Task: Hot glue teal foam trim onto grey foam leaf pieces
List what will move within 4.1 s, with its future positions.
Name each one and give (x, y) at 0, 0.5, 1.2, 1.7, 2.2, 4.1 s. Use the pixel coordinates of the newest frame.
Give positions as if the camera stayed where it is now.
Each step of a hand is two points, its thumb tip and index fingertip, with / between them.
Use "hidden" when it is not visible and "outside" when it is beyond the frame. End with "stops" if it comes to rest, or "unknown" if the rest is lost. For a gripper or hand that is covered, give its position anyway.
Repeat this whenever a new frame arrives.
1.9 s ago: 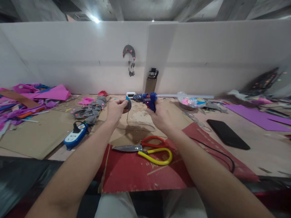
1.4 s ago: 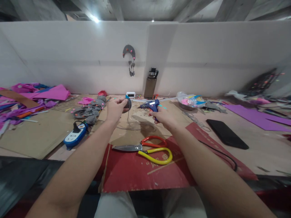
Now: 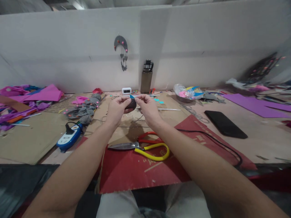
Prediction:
grey foam crescent with teal trim and string: (131, 104) (132, 104) (132, 106) (135, 106) (136, 105) (122, 103)
left hand: (133, 99)/(132, 99) (133, 99)/(132, 100) (135, 99)/(133, 101) (139, 102)/(133, 99) (139, 103)/(135, 100) (118, 94)/(119, 95)
right hand: (135, 98)/(136, 99) (136, 98)/(135, 100) (135, 99)/(138, 103) (135, 98)/(138, 100) (135, 99)/(137, 100) (148, 113)/(152, 113)

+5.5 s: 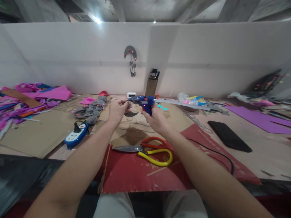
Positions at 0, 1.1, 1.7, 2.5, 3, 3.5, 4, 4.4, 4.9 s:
blue hot glue gun: (145, 102) (150, 100) (164, 117) stops
grey foam crescent with teal trim and string: (129, 108) (128, 108) (130, 107) (137, 109) (138, 110) (138, 109) stops
left hand: (131, 101)/(131, 103) (130, 99)/(130, 101) (131, 99)/(131, 99) (139, 103)/(139, 103) (141, 104)/(139, 103) (140, 102)/(138, 104) (140, 102)/(138, 104) (138, 102)/(136, 104) (140, 103)/(138, 102)
right hand: (143, 111)/(144, 109) (146, 109)/(148, 107) (155, 108)/(157, 110) (139, 106)/(141, 109) (142, 104)/(143, 104) stops

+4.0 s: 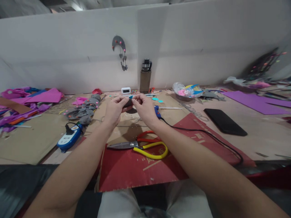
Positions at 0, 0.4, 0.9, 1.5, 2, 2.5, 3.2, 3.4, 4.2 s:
grey foam crescent with teal trim and string: (129, 104) (128, 104) (128, 103) (126, 103) (127, 103) (130, 104) (130, 112) (133, 112) (128, 111)
right hand: (133, 99)/(133, 101) (133, 99)/(132, 101) (133, 100)/(132, 100) (132, 102)/(126, 98) (133, 100)/(132, 99) (134, 99)/(133, 100) (133, 100)/(134, 102) (134, 98)/(134, 100) (132, 102)/(125, 99)

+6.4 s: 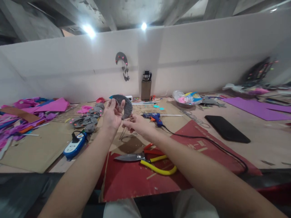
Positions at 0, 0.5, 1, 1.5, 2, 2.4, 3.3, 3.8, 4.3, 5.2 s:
blue hot glue gun: (154, 117) (154, 117) (154, 117) (152, 116) (151, 116) (149, 113) (142, 102) (143, 102) (142, 101) (144, 100)
grey foam crescent with teal trim and string: (124, 102) (118, 102) (131, 108) (129, 111) (125, 110) (125, 109) (125, 109) (124, 108) (125, 108) (104, 102)
left hand: (114, 99)/(113, 99) (113, 98)/(111, 100) (132, 106)/(131, 105) (129, 105)/(128, 105) (124, 104)/(124, 105) (125, 104)/(125, 105) (125, 105)/(126, 107) (124, 105)/(126, 106) (125, 105)/(126, 107) (120, 106)/(122, 102)
right hand: (123, 123)/(123, 120) (129, 138)/(132, 141) (130, 118)/(133, 116) (138, 112)/(136, 116) (151, 115)/(155, 118) unknown

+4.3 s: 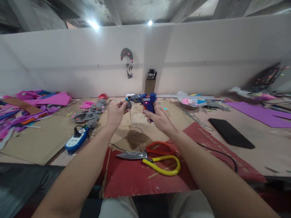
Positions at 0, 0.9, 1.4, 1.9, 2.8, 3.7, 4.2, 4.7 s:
grey foam crescent with teal trim and string: (128, 105) (108, 98) (108, 98) (108, 98) (114, 101) (129, 108) (130, 108) (128, 103)
left hand: (129, 102)/(129, 104) (124, 103)/(126, 99) (124, 103)/(127, 98) (123, 102)/(126, 98) (122, 99)/(123, 97) (131, 102)/(131, 105) stops
right hand: (143, 110)/(145, 108) (148, 108)/(148, 105) stops

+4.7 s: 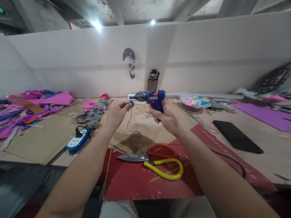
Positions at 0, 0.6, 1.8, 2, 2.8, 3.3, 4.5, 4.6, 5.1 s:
blue hot glue gun: (154, 98) (152, 99) (152, 101) (155, 99) (166, 111) stops
grey foam crescent with teal trim and string: (130, 104) (110, 101) (130, 109) (130, 108) (132, 103) (133, 107) (135, 109) stops
left hand: (131, 104)/(132, 104) (126, 102)/(128, 98) (131, 104)/(131, 106) (130, 104)/(131, 106) (132, 103)/(133, 102) (134, 103)/(134, 103) (136, 104)/(137, 105) (136, 104)/(136, 105) (137, 104)/(138, 107)
right hand: (150, 109)/(151, 104) (149, 111)/(151, 108) (149, 108)/(151, 110) (152, 106)/(153, 109) (133, 108)/(134, 106) (138, 105)/(137, 105) (141, 102)/(141, 105) stops

